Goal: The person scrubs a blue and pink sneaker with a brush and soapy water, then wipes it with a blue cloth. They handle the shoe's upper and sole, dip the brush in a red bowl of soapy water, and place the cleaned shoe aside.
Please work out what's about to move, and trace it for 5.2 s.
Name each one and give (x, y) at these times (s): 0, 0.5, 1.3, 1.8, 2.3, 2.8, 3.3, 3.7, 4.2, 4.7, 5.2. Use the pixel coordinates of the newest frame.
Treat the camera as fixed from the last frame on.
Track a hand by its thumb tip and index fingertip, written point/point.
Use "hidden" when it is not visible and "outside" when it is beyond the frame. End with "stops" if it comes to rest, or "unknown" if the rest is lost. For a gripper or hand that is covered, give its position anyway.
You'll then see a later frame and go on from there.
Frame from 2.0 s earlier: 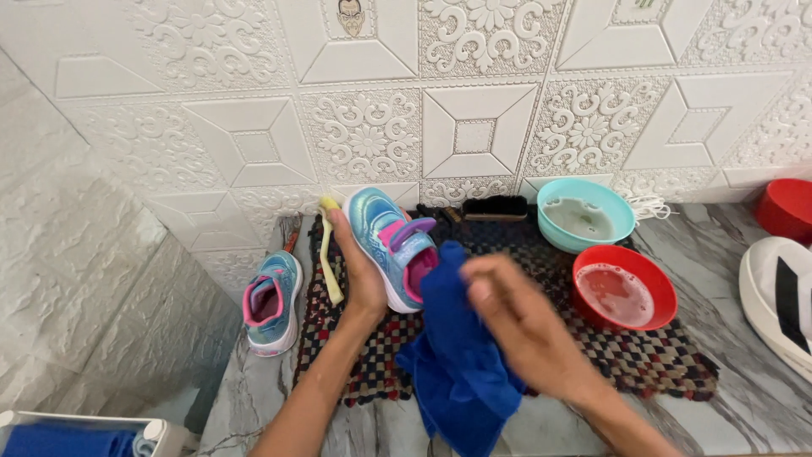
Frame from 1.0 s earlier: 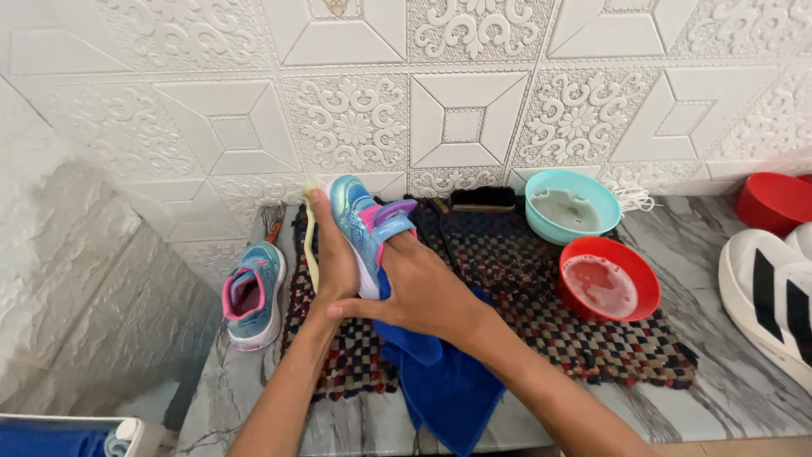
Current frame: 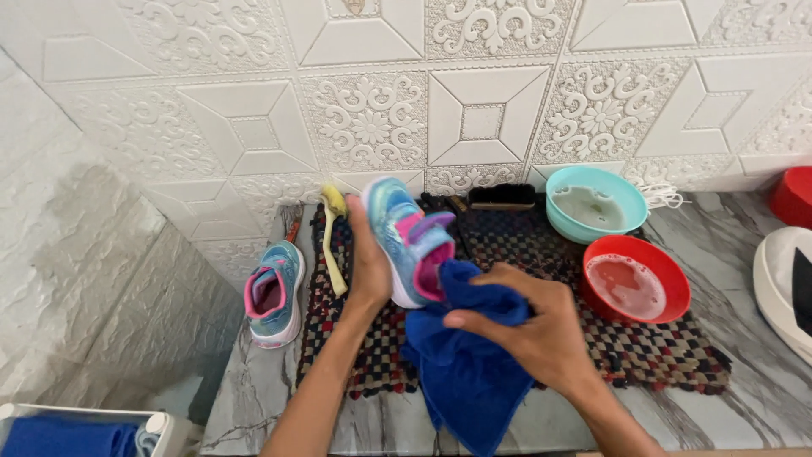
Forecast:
blue and pink sneaker with white sole: (406, 241) (408, 243) (372, 245) (410, 254) (403, 251) (374, 237) (401, 244) (393, 241) (414, 251) (392, 239) (386, 233)
blue cloth: (467, 355) (465, 366) (490, 355) (457, 366) (462, 365) (488, 346) (475, 361) (465, 365) (464, 381) stops
left hand: (347, 203)/(417, 210) (355, 195)/(397, 219) (298, 207)/(393, 217) (346, 218)/(423, 226) (347, 209)/(413, 220) (307, 200)/(381, 200) (343, 208)/(413, 215) (341, 205)/(382, 195) (380, 213)/(419, 218) (353, 195)/(378, 197) (345, 192)/(384, 202)
right hand: (450, 323)/(466, 293) (447, 298)/(418, 284) (555, 313)/(529, 304) (433, 396)/(440, 303) (445, 334)/(430, 290) (576, 310)/(536, 267) (458, 300)/(484, 280) (432, 326)/(421, 263) (423, 289)/(417, 285) (406, 277)/(402, 253) (341, 315)/(382, 266)

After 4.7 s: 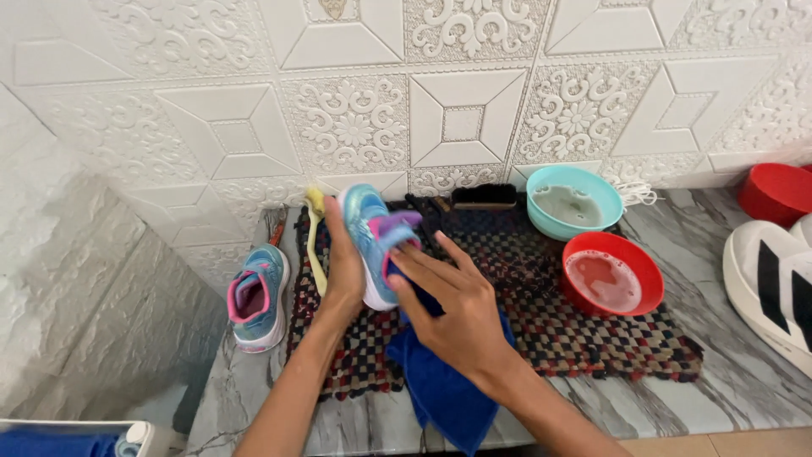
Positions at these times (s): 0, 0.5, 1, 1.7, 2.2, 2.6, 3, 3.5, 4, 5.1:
blue and pink sneaker with white sole: (378, 242) (372, 237) (395, 247) (376, 242) (392, 257) (399, 255) (397, 252) (410, 256) stops
blue cloth: (447, 378) (452, 380) (452, 382) (475, 350) (444, 370) (451, 370) (441, 360) (455, 368) (463, 370) (459, 356)
left hand: (338, 200)/(363, 202) (330, 197)/(369, 206) (348, 199)/(383, 201) (312, 204)/(371, 204) (349, 213)/(377, 263) (358, 219)/(398, 258) (367, 226)/(392, 228) (380, 213)/(374, 261) (366, 224)/(416, 245) (369, 206)/(417, 229)
right hand: (391, 280)/(387, 256) (327, 319)/(368, 270) (379, 328)/(398, 267) (523, 288)/(500, 288) (429, 333)/(412, 273) (420, 328)/(404, 306) (436, 339)/(415, 276) (431, 351)/(432, 338) (391, 329)/(400, 253) (480, 315)/(478, 310)

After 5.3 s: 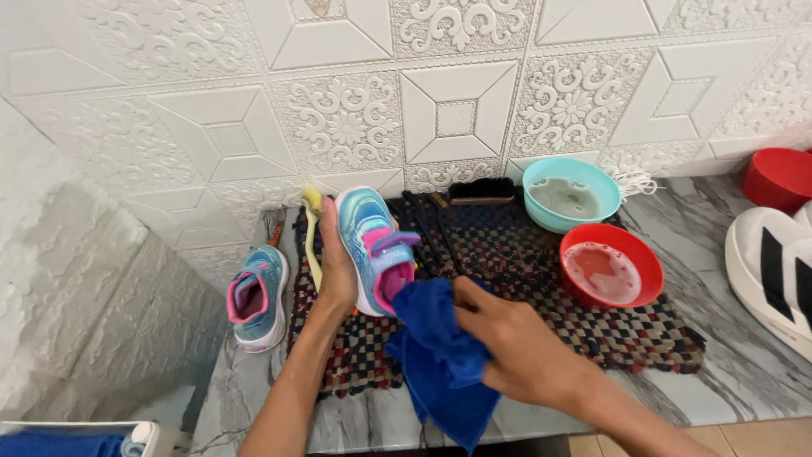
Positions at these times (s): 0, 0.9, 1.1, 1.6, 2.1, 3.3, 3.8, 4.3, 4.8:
blue and pink sneaker with white sole: (377, 250) (371, 259) (375, 258) (372, 229) (380, 248) (376, 247) (377, 248) (377, 255) (383, 264)
blue cloth: (444, 358) (471, 377) stops
left hand: (325, 200)/(387, 221) (316, 204)/(397, 225) (319, 199)/(392, 223) (344, 198)/(395, 221) (328, 209)/(381, 223) (340, 200)/(388, 200) (329, 201)/(385, 210) (324, 205)/(404, 227) (331, 212)/(405, 227)
right hand: (456, 353)/(454, 339) (410, 268)/(411, 287) (413, 267)/(416, 286) (354, 269)/(342, 266) (397, 249)/(380, 181) (406, 249)/(399, 266) (411, 245)/(415, 244) (425, 259)/(427, 230) (421, 250)/(411, 257)

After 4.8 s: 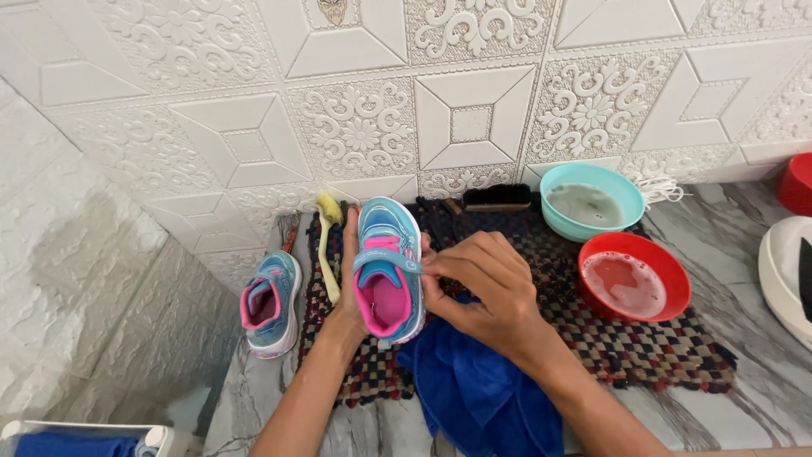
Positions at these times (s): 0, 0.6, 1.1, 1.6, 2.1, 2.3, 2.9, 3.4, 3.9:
blue and pink sneaker with white sole: (388, 269) (379, 267) (377, 265) (385, 258) (397, 261) (401, 263) (406, 263) (402, 264) (397, 258)
left hand: (339, 217)/(412, 233) (338, 211)/(413, 233) (330, 210)/(408, 229) (334, 206)/(394, 215) (360, 211)/(401, 219) (365, 210)/(403, 219) (362, 210)/(407, 219) (360, 214)/(404, 234) (343, 199)/(385, 202)
right hand: (425, 257)/(413, 264) (428, 267)/(418, 279) (419, 273)/(411, 287) (415, 270)/(420, 268) (430, 255)/(428, 257) (444, 247)/(431, 249) (439, 244)/(440, 254) (421, 265)/(445, 261) (429, 238)/(452, 249)

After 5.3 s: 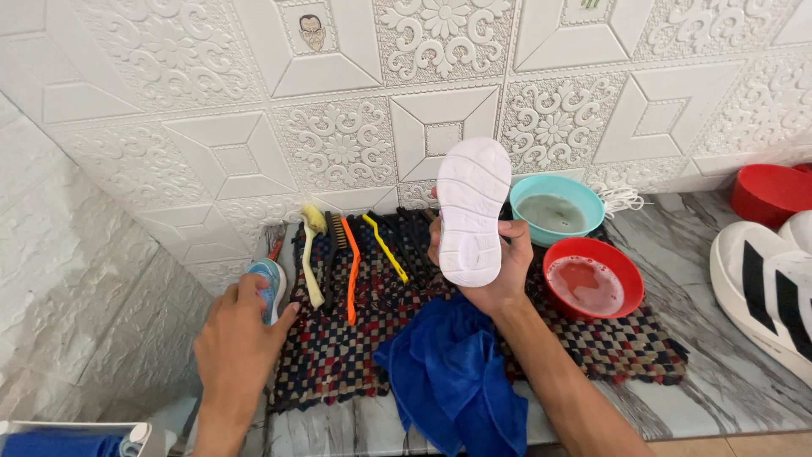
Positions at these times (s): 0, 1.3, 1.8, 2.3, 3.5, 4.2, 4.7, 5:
blue and pink sneaker with white sole: (472, 212) (475, 206) (473, 201) (469, 200) (702, 168) (704, 169) (694, 172) (694, 172)
blue and pink sneaker with dirty brown sole: (264, 287) (384, 202) (386, 215) (365, 197) (367, 211) (372, 212) (370, 202) (375, 187)
left hand: (295, 308)/(264, 290) (351, 219)/(355, 202) (354, 231)/(351, 213) (328, 220)/(319, 212) (334, 225)/(319, 215) (334, 225)/(316, 213) (339, 222)/(318, 213) (361, 215)/(331, 216)
right hand: (500, 226)/(439, 192) (503, 209)/(447, 212) (497, 200)/(449, 201) (480, 225)/(483, 180) (687, 184)/(748, 171) (679, 190)/(745, 170) (696, 129)/(754, 115) (498, 181)/(524, 150)

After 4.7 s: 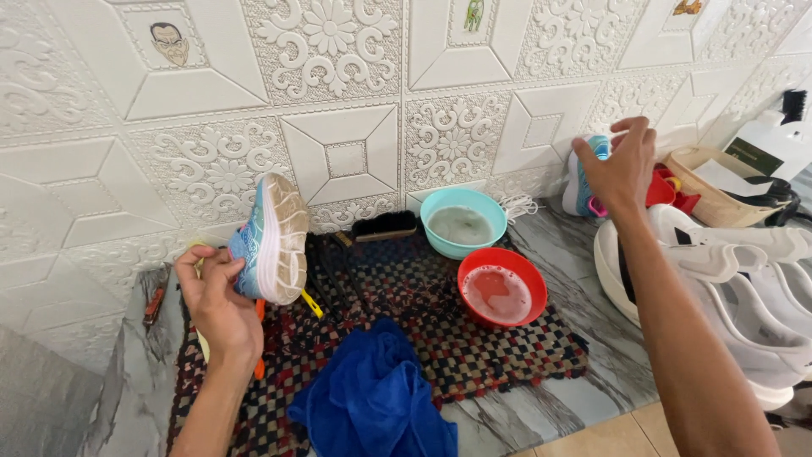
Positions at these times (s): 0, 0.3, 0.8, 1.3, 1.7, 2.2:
blue and pink sneaker with dirty brown sole: (270, 240) (269, 230) (303, 242) (286, 262) (232, 248) (181, 256)
left hand: (237, 264)/(208, 256) (260, 257)/(222, 263) (277, 266)/(248, 268) (284, 266)/(258, 221) (200, 242)/(192, 207) (134, 253)/(159, 225)
right hand: (576, 143)/(617, 130) (410, 205)/(431, 172) (306, 287)/(332, 228) (285, 325)/(326, 241) (318, 366)/(318, 326) (367, 352)/(360, 354)

